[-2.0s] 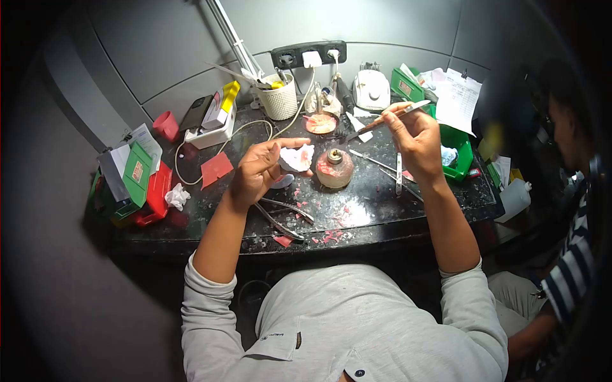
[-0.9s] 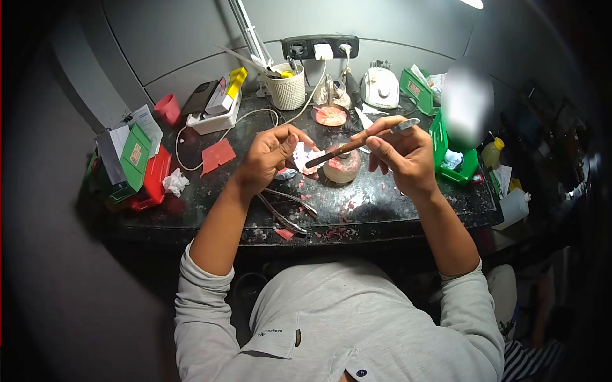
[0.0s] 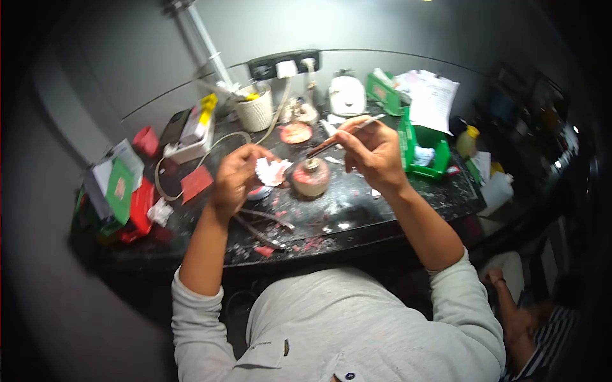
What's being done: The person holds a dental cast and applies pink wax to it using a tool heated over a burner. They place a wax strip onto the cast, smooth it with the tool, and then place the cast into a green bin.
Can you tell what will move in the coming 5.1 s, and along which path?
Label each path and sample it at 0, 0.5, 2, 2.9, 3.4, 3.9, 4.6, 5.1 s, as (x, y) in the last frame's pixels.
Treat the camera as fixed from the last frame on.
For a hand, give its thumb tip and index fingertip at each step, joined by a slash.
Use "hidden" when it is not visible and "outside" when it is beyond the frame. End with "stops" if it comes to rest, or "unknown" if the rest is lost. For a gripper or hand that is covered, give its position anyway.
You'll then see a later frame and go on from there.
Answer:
white dental cast with pink wax: (273, 172) (263, 162) stops
wooden-handled wax knife: (339, 139) (347, 178) (343, 193) stops
blue dental cast: (424, 156) (424, 156) (443, 120) (447, 125) (431, 150) hidden hidden hidden
green bin with clipped paper: (425, 153) (425, 153) (425, 153) (425, 153) (423, 149) (509, 160) (549, 241) (563, 234)
left hand: (254, 149)/(270, 156) (242, 140)/(260, 147) (243, 141)/(259, 151) stops
right hand: (340, 132)/(339, 131) (341, 157)/(359, 162) (442, 130)/(457, 116) (444, 131)/(456, 119) (426, 154)/(437, 147) (513, 171)/(519, 170) (555, 256)/(552, 267) (567, 222)/(568, 220)

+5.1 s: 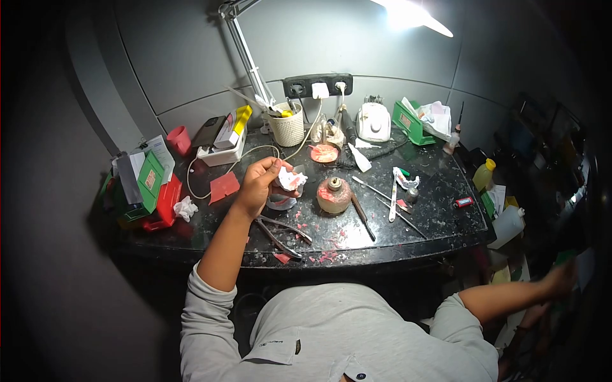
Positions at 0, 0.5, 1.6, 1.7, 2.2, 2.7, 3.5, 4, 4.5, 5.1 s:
wooden-handled wax knife: (361, 213) (360, 210) (367, 137) (365, 140) (368, 140) (373, 152) stops
green bin with clipped paper: (568, 267) (525, 251) stops
left hand: (277, 157)/(291, 167) (278, 159)/(290, 165) (288, 175)/(287, 173) (289, 175)/(289, 172) (291, 178)/(292, 169) (292, 180)/(296, 172) (290, 178)/(295, 173) stops
right hand: (573, 255)/(574, 254) (359, 200)/(369, 186) (367, 135)/(367, 132) (366, 136)/(366, 134) (374, 133)/(370, 135) (376, 146)/(373, 146) (376, 145)/(375, 142) (378, 139)/(374, 144) stops

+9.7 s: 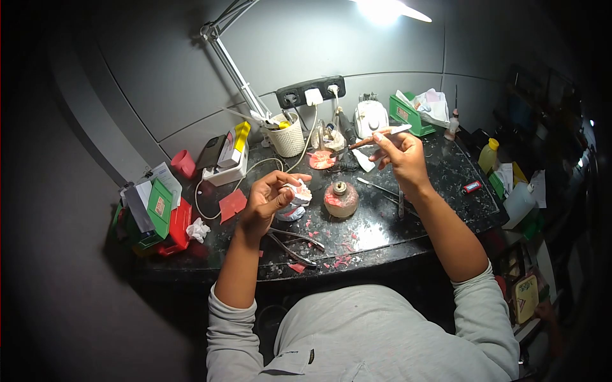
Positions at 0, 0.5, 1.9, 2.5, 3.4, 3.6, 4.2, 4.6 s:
white dental cast with pink wax: (298, 193) (299, 193) (308, 199) stops
wooden-handled wax knife: (371, 140) (367, 142) (363, 157) (352, 170) (352, 170) (352, 171) (353, 169) (366, 145)
left hand: (294, 190)/(298, 182) (294, 190)/(298, 184) (299, 199)/(308, 174) stops
right hand: (377, 134)/(374, 135) (375, 135)/(372, 135) (372, 146)/(368, 146) (360, 166)/(353, 159) (362, 165)/(356, 159) (362, 165)/(356, 159) (360, 165)/(355, 159) (372, 141)/(370, 138)

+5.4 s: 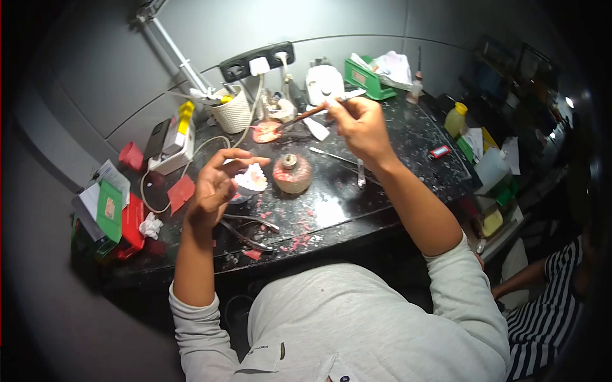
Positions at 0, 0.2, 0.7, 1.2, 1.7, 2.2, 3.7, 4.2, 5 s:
wooden-handled wax knife: (318, 110) (322, 107) (328, 116) (317, 124) (303, 141) (304, 144) (302, 144) (321, 123) (303, 140)
left hand: (238, 182)/(251, 153) (238, 182)/(250, 152) (237, 183)/(248, 155) (246, 190)/(251, 155) (246, 186)/(253, 155) (243, 185)/(252, 155) (251, 194)/(255, 155) unknown
right hand: (325, 104)/(324, 109) (334, 96)/(334, 112) (335, 99)/(332, 108) (329, 106)/(327, 116) (312, 132)/(308, 131) (315, 131)/(311, 132) (310, 134)/(307, 134) (334, 106)/(330, 110) (314, 123)/(311, 129)

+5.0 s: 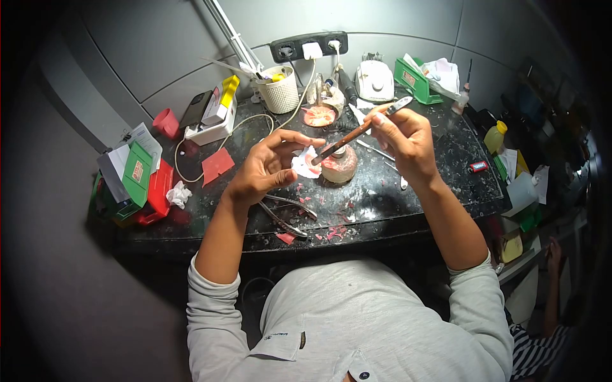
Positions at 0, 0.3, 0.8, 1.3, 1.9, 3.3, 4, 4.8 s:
wooden-handled wax knife: (361, 131) (360, 131) (360, 130) (356, 138) (385, 115) (384, 114) (363, 132) (380, 116)
right hand: (375, 116)/(370, 121) (370, 119)/(363, 122) (370, 121)/(365, 121) (364, 128)/(365, 126) (396, 102)/(392, 108) (395, 102)/(390, 106) (378, 120)/(371, 116) (390, 105)/(386, 105)

